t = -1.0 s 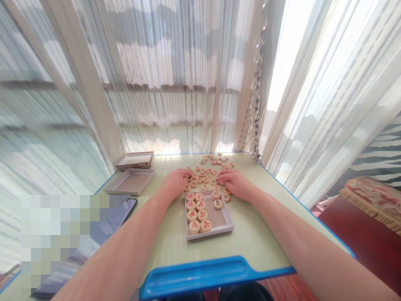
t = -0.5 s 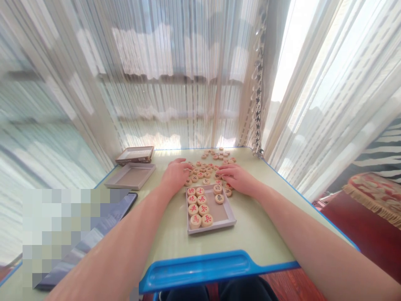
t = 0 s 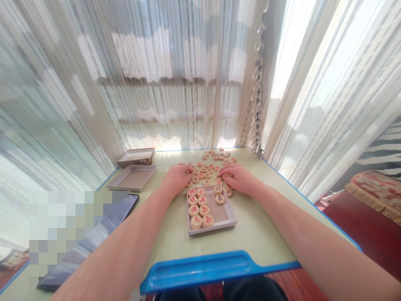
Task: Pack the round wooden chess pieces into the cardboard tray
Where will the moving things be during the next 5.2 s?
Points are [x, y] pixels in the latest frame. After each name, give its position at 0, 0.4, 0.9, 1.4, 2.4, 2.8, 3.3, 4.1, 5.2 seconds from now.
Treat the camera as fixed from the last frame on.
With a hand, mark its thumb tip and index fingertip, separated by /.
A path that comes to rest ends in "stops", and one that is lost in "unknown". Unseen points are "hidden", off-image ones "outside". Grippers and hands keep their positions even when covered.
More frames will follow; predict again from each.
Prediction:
round wooden chess piece, black character: hidden hidden hidden hidden hidden hidden hidden [229, 177] [218, 198]
left hand: [192, 174]/[192, 174] [191, 173]/[193, 173] [193, 172]/[195, 166] [194, 171]/[196, 170] [186, 172]/[192, 170] stops
right hand: [224, 176]/[218, 177] [236, 167]/[233, 160] [230, 172]/[226, 168] [225, 176]/[220, 178] [223, 177]/[219, 178] [222, 180]/[220, 176] [222, 181]/[222, 179] [221, 181]/[220, 177] [224, 204]/[214, 199]

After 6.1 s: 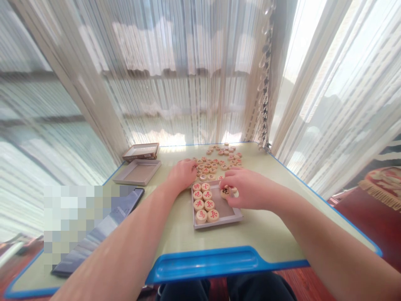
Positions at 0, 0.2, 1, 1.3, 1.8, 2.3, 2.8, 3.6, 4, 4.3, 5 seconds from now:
round wooden chess piece, black character: hidden hidden hidden hidden hidden hidden [195, 160] [218, 169] [221, 170] [225, 182] [232, 208]
left hand: [194, 169]/[197, 167] [194, 169]/[197, 168] [195, 168]/[198, 167] [193, 167]/[202, 164] [201, 168]/[197, 171] [198, 172]/[196, 170] [203, 164]/[201, 156] [220, 173]/[216, 167] [222, 172]/[218, 168] [214, 162]/[208, 160] [202, 162]/[199, 166]
right hand: [230, 198]/[223, 197] [231, 196]/[226, 196] [225, 195]/[228, 199] [226, 195]/[220, 195] [227, 173]/[219, 160] [227, 166]/[225, 154] [227, 169]/[223, 162] [222, 175]/[220, 171] [221, 175]/[219, 169] [227, 189]/[225, 184] [235, 211]/[233, 206]

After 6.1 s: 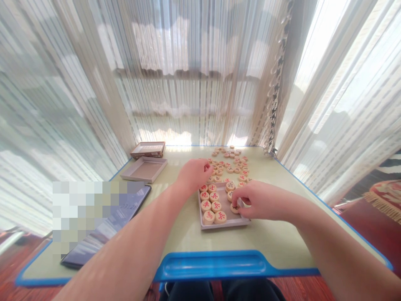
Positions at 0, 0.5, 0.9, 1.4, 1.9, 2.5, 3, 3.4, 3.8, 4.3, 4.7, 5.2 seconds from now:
left hand: [212, 168]/[209, 174] [211, 168]/[208, 174] [212, 168]/[208, 174] [209, 167]/[208, 172] [194, 172]/[203, 168] [197, 170]/[204, 169] [198, 170]/[205, 170] [202, 168]/[210, 169] [202, 168]/[211, 169] [203, 169]/[212, 172] [204, 171]/[211, 173] [205, 172]/[211, 174]
right hand: [245, 209]/[237, 213] [244, 207]/[238, 210] [237, 199]/[234, 198] [236, 194]/[234, 194] [246, 169]/[241, 171] [239, 172]/[236, 164] [253, 164]/[248, 162] [240, 167]/[239, 159] [240, 166]/[237, 162] [246, 166]/[242, 164] [247, 168]/[244, 167] [249, 167]/[245, 166]

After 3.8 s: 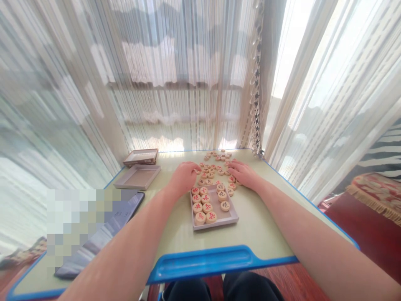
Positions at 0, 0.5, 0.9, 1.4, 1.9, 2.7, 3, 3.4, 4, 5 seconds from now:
right hand: [230, 168]/[227, 165] [235, 167]/[231, 166] [236, 169]/[234, 168] [238, 169]/[234, 168] [228, 168]/[225, 163] [234, 168]/[230, 167] [234, 168]/[231, 168] [234, 168]/[232, 165] [228, 171]/[225, 170] [228, 169]/[225, 170]

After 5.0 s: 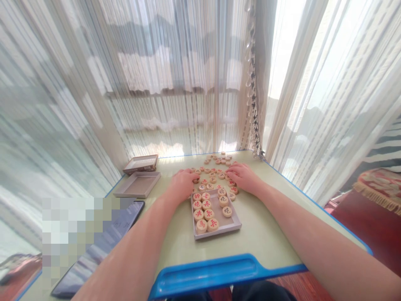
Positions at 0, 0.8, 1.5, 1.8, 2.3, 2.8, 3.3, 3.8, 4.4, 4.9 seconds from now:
round wooden chess piece, black character: hidden [196, 177] [212, 174] [212, 174] [217, 177] [228, 172] [227, 192] [226, 208] stops
left hand: [190, 181]/[199, 178] [196, 179]/[200, 177] [214, 175]/[211, 171] [215, 178]/[213, 172] [216, 179]/[216, 172] [194, 162]/[193, 167] [198, 163]/[197, 169] [208, 169]/[207, 175] [209, 172]/[206, 177] [209, 173]/[205, 178]
right hand: [228, 173]/[225, 173] [225, 173]/[223, 175] [217, 178]/[213, 173] [217, 177]/[214, 174] [217, 182]/[215, 176] [228, 172]/[228, 169] [227, 196]/[227, 191] [232, 215]/[229, 204] [232, 217]/[230, 209] [231, 216]/[231, 208]

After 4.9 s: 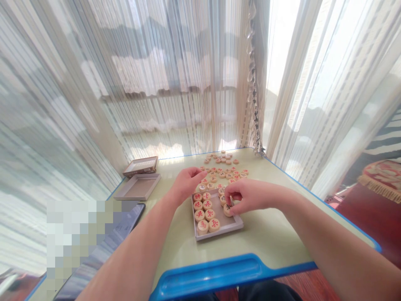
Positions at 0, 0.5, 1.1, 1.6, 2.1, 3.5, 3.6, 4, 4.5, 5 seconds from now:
cardboard tray with chess pieces: [217, 214] [217, 214] [217, 214] [216, 209] [214, 204] stops
left hand: [208, 173]/[205, 178] [205, 174]/[203, 180] [201, 178]/[201, 181] [200, 179]/[201, 182] [195, 185]/[205, 183] [193, 180]/[192, 182] [193, 180]/[191, 181] [188, 179]/[192, 176] [193, 174]/[196, 172] [196, 171]/[199, 169]
right hand: [233, 215]/[233, 208] [232, 213]/[233, 207] [244, 237]/[214, 184] [240, 230]/[214, 184] [236, 227]/[214, 182] [238, 169]/[234, 167] [239, 169]/[235, 167] [249, 165]/[241, 164] [250, 171]/[245, 167] [243, 172]/[241, 172]

